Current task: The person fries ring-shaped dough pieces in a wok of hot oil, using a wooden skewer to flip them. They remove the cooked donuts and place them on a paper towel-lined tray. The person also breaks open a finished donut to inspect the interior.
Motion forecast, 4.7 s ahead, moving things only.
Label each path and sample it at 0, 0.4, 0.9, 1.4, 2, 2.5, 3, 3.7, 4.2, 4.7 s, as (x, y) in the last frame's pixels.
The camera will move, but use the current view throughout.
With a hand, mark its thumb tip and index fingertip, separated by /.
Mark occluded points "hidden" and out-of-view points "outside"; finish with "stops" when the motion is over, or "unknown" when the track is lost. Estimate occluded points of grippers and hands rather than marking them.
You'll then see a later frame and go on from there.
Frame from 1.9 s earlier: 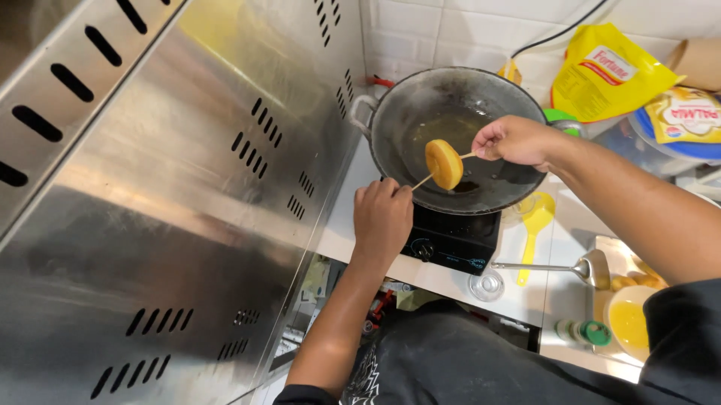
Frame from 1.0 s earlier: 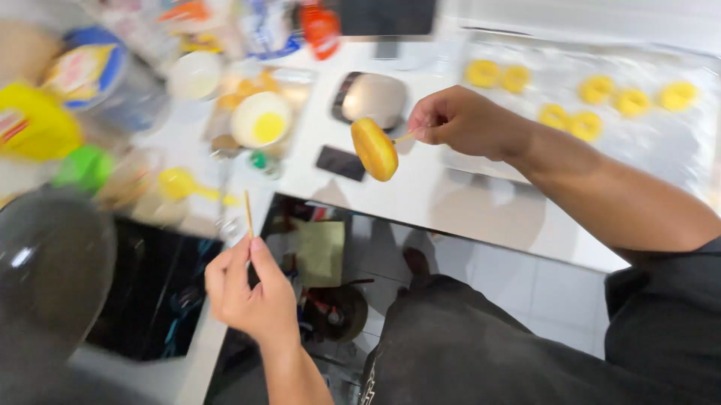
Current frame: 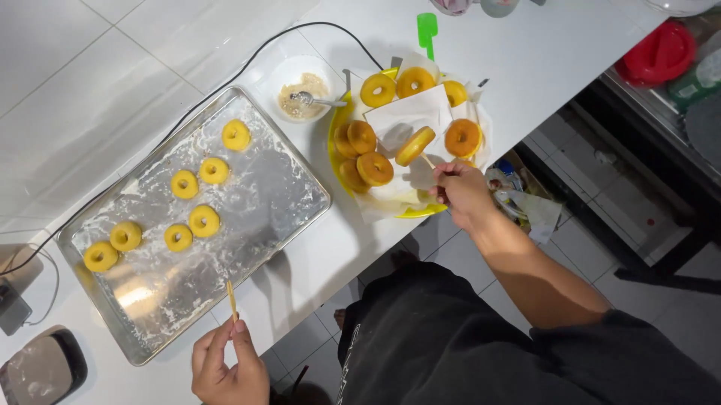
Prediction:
golden fried donut: (415, 145) (421, 131) (430, 105) (425, 102) (426, 105) (426, 105) (426, 105) (426, 105) hidden hidden
wooden skewer: (428, 162) (424, 148) (425, 119) (419, 115) (250, 287) (176, 372) outside outside outside outside
wooden skewer: (232, 301) (222, 300) (210, 294) (216, 286) (239, 295) (176, 370) outside outside outside outside
yellow dough ring: (214, 171) (214, 171) (214, 171) (214, 171) (214, 171) (214, 171) (214, 171) (216, 170) (204, 182) (97, 321)
left hand: (237, 322)/(233, 318) (232, 320)/(227, 316) (218, 312)/(211, 309) (227, 304)/(221, 301) (260, 306)/(262, 301) (190, 382)/(204, 383) outside outside outside outside
right hand: (438, 179)/(437, 173) (424, 163)/(427, 158) (421, 133)/(422, 125) (413, 133)/(414, 129) (269, 300)/(272, 300) (199, 389)/(199, 388) (242, 167)/(243, 162) (220, 166)/(217, 159) (208, 178)/(212, 171) (110, 302)/(107, 298)

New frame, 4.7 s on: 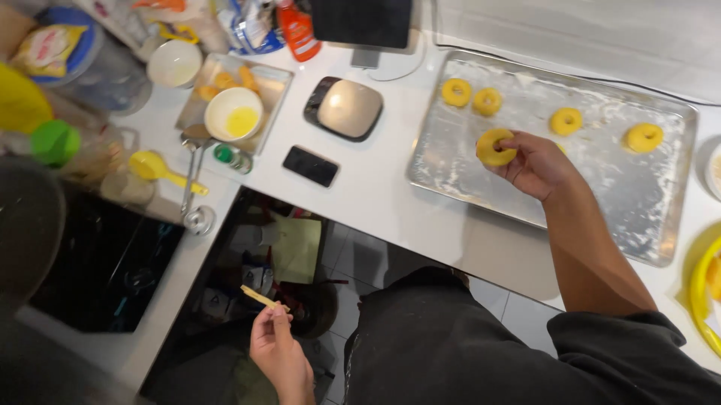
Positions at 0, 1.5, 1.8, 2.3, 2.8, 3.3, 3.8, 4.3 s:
wooden skewer: (263, 297) (190, 398) (181, 403) (184, 398) (181, 379) (215, 342) (293, 276) (361, 266)
wooden skewer: (261, 298) (191, 400) (181, 404) (184, 400) (180, 381) (214, 343) (292, 276) (360, 267)
yellow dough ring: (495, 147) (9, 260) (31, 261) (16, 264) stops
left hand: (277, 308)/(280, 306) (197, 394)/(202, 390) (191, 397)/(195, 393) (192, 394)/(197, 389) (193, 380)/(199, 375) (228, 352)/(230, 349) (305, 284)/(301, 288) (375, 273)/(371, 278)
right hand: (502, 144)/(494, 138) (27, 259)/(20, 259) (49, 258)/(42, 260) (8, 258)/outside (27, 60)/(80, 57) (401, 156)/(408, 138) (574, 146)/(571, 142) (563, 116)/(567, 99)

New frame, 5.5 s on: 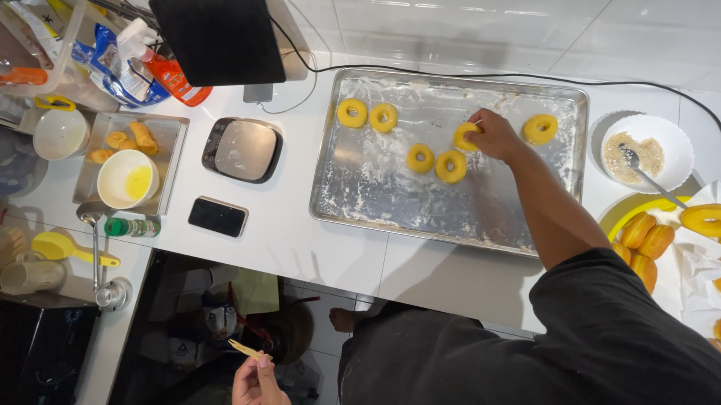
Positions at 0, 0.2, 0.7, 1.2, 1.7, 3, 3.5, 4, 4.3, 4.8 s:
wooden skewer: (246, 349) (221, 344) (132, 385) outside outside outside outside outside outside outside
wooden skewer: (244, 350) (220, 345) (131, 386) outside outside outside outside outside outside outside
yellow dough ring: (467, 136) (470, 134) (333, 211) (112, 321) outside outside outside stops
left hand: (260, 355)/(260, 357) (234, 351)/(236, 352) (147, 392)/(152, 391) outside outside outside outside outside outside outside
right hand: (465, 135)/(469, 126) (470, 133)/(477, 124) (320, 205)/(326, 193) (92, 332)/(98, 316) outside outside unknown

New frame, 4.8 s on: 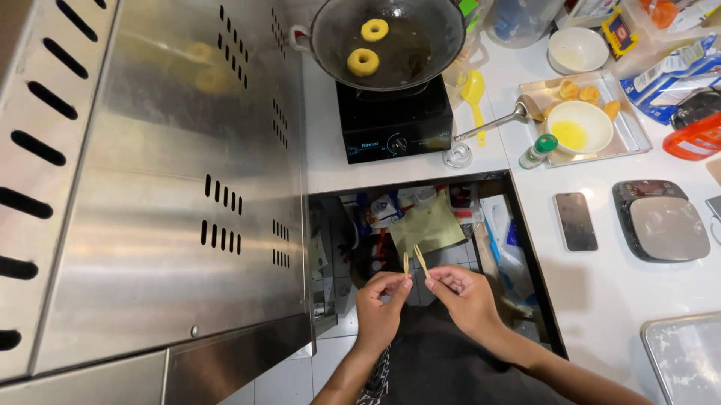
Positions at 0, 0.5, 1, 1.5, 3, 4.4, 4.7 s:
wooden skewer: (421, 262) (387, 277) (407, 268) (391, 267) (333, 354) (401, 186) (425, 108)
wooden skewer: (406, 264) (371, 275) (396, 270) (390, 269) (333, 356) (399, 187) (364, 164)
left hand: (409, 280)/(412, 278) (386, 291)/(386, 286) (410, 285)/(413, 283) (394, 284)/(395, 289) (334, 375)/(328, 374) (402, 197)/(403, 196) (374, 172)/(375, 174)
right hand: (427, 282)/(426, 275) (398, 288)/(393, 283) (415, 286)/(412, 282) (460, 283)/(459, 263) (529, 307)/(527, 291) (406, 200)/(402, 193) (445, 114)/(442, 108)

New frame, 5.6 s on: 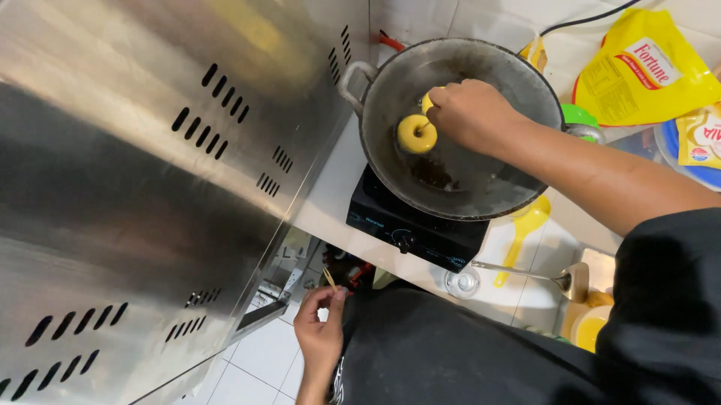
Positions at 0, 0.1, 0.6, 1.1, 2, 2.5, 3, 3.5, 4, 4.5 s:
wooden skewer: (426, 125) (427, 128) (449, 97) (457, 97) (463, 99) (471, 80) (502, 155) (517, 176) (404, 328) (344, 375)
wooden skewer: (330, 280) (332, 277) (348, 271) (351, 270) (348, 271) (346, 269) (325, 295) (286, 352) (289, 366) (324, 388)
yellow dough ring: (430, 102) (430, 102) (438, 105) (447, 105) (458, 106) (467, 106) stops
left hand: (339, 292)/(342, 291) (341, 290)/(344, 288) (355, 284)/(358, 283) (358, 283)/(360, 282) (355, 285)/(357, 282) (353, 283)/(354, 281) (328, 311)/(333, 311) (286, 370)/(292, 367) (291, 392)/(298, 382) outside
right hand: (441, 109)/(456, 115) (447, 111)/(457, 114) (482, 87)/(476, 89) (491, 88)/(481, 87) (494, 89)/(489, 92) (505, 77)/(500, 77) (529, 151)/(524, 150) (545, 205)/(534, 206) (401, 351)/(399, 341) (338, 404)/(339, 388)

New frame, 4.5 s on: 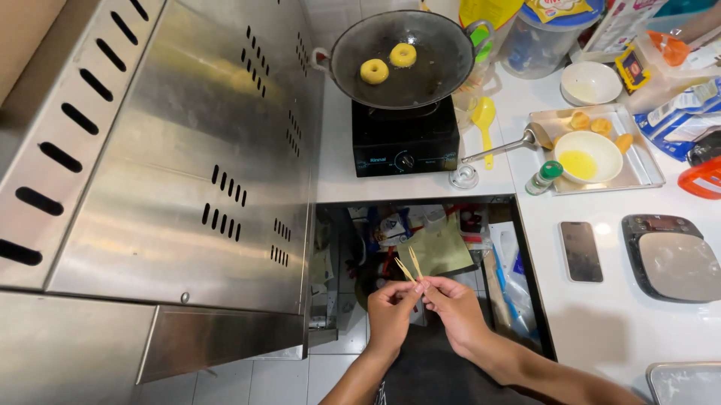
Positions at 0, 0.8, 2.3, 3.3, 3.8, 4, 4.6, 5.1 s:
wooden skewer: (416, 264) (400, 267) (423, 271) outside outside outside outside outside
wooden skewer: (406, 271) (399, 268) (420, 271) outside outside outside outside outside
left hand: (421, 285)/(421, 287) (403, 284)/(406, 280) (429, 283)/(426, 291) outside outside outside outside outside
right hand: (422, 285)/(417, 280) (405, 284)/(400, 288) (436, 286)/(431, 293) outside outside outside outside outside

